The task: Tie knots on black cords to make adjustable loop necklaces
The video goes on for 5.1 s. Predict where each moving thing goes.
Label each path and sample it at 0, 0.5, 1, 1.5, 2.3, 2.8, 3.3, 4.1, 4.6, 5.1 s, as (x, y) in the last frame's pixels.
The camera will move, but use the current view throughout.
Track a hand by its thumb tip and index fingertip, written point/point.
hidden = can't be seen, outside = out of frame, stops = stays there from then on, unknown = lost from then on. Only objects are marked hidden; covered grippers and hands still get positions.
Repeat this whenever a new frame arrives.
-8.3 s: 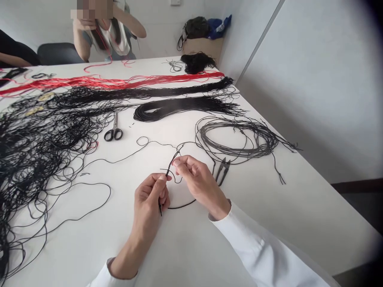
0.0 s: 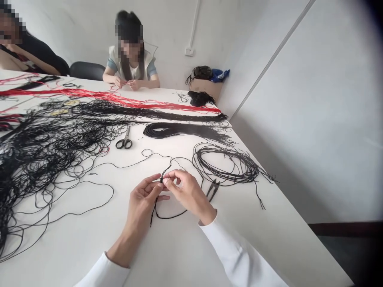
black cord loop necklace: (162, 181) (161, 184) (165, 182) (172, 183) (174, 182) (174, 183) (173, 183) (170, 182) (173, 183) (174, 184)
left hand: (165, 182)/(161, 175) (161, 178)/(162, 184) (167, 180)/(167, 184) (173, 187)/(173, 186) (175, 187)/(176, 187) (175, 187)/(175, 187) (175, 186)/(175, 188) (171, 185)/(167, 180) (174, 188)/(165, 174) (176, 188)/(164, 173)
right hand: (166, 179)/(164, 180) (166, 180)/(165, 185) (168, 178)/(167, 185) (174, 172)/(175, 180) (175, 171)/(176, 180) (175, 172)/(176, 180) (175, 172)/(176, 180) (175, 174)/(172, 176) stops

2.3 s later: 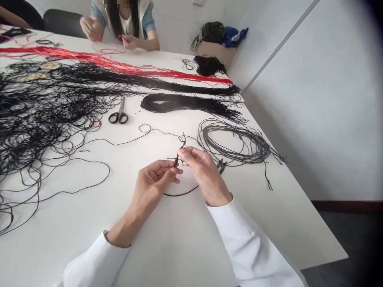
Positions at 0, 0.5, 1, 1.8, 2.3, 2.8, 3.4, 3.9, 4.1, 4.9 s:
black cord loop necklace: (177, 161) (176, 162) (176, 162) (172, 161) (176, 162) (177, 163) (174, 160) (169, 162) stops
left hand: (178, 167)/(178, 167) (178, 167)/(178, 167) (177, 166)/(178, 167) (173, 164)/(168, 159) (176, 168)/(165, 153) (179, 168)/(165, 152) (175, 164)/(169, 155) (168, 160)/(168, 162) (166, 158)/(167, 164) (171, 162)/(169, 167)
right hand: (178, 149)/(179, 159) (178, 149)/(179, 159) (178, 150)/(179, 159) (178, 151)/(174, 155) (179, 151)/(175, 153) (179, 151)/(174, 154) (178, 149)/(176, 155) (172, 158)/(169, 161) (172, 159)/(170, 164) (172, 157)/(170, 166)

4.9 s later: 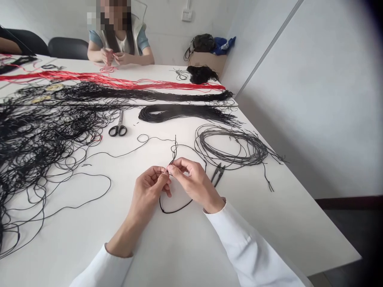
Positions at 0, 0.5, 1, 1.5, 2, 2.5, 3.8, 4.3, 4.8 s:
black cord loop necklace: (168, 171) (171, 169) (169, 170) (168, 170) (160, 164) (162, 167) (164, 166) (163, 168) (167, 170)
black thread snips: (218, 175) (218, 175) (218, 175) (218, 175) (218, 175) (213, 176) (228, 184) (172, 188) (167, 184)
left hand: (169, 171)/(168, 175) (174, 171)/(173, 175) (171, 171)/(169, 179) (172, 168)/(172, 174) (163, 165)/(164, 165) (163, 165)/(165, 167) (166, 166)/(164, 167) (164, 166)/(163, 167) (168, 168)/(168, 170)
right hand: (169, 166)/(169, 174) (174, 159)/(175, 169) (174, 160)/(175, 170) (170, 164)/(173, 173) (200, 162)/(203, 164) (200, 171)/(202, 164) (227, 183)/(225, 183) (179, 180)/(170, 192) (172, 167)/(169, 185)

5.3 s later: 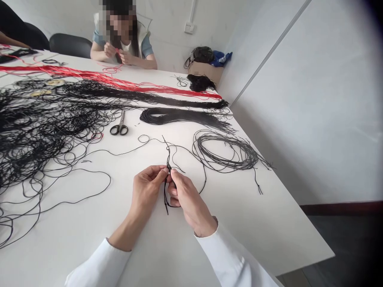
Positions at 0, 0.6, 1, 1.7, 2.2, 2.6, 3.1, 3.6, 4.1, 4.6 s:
black cord loop necklace: (168, 169) (165, 167) (168, 168) (174, 175) (172, 172) (174, 174) (174, 176) (175, 175) (179, 178) (173, 177)
black thread snips: (172, 175) (175, 175) (182, 170) (187, 171) (179, 182) (180, 177) (178, 177) (178, 178) (183, 178) (179, 180)
left hand: (171, 167)/(169, 171) (169, 165)/(166, 168) (173, 169)/(164, 165) (178, 173)/(176, 175) (174, 169)/(170, 170) (176, 172)/(175, 174) (177, 172)/(175, 176) (177, 171)/(174, 175) (174, 168)/(172, 170) (177, 170)/(174, 177)
right hand: (172, 168)/(170, 184) (176, 167)/(171, 182) (171, 166)/(172, 172) (177, 167)/(178, 177) (183, 175)/(175, 192) (180, 168)/(172, 184) (179, 169)/(173, 186) (181, 169)/(175, 186) (186, 167)/(178, 183) (185, 168)/(177, 186)

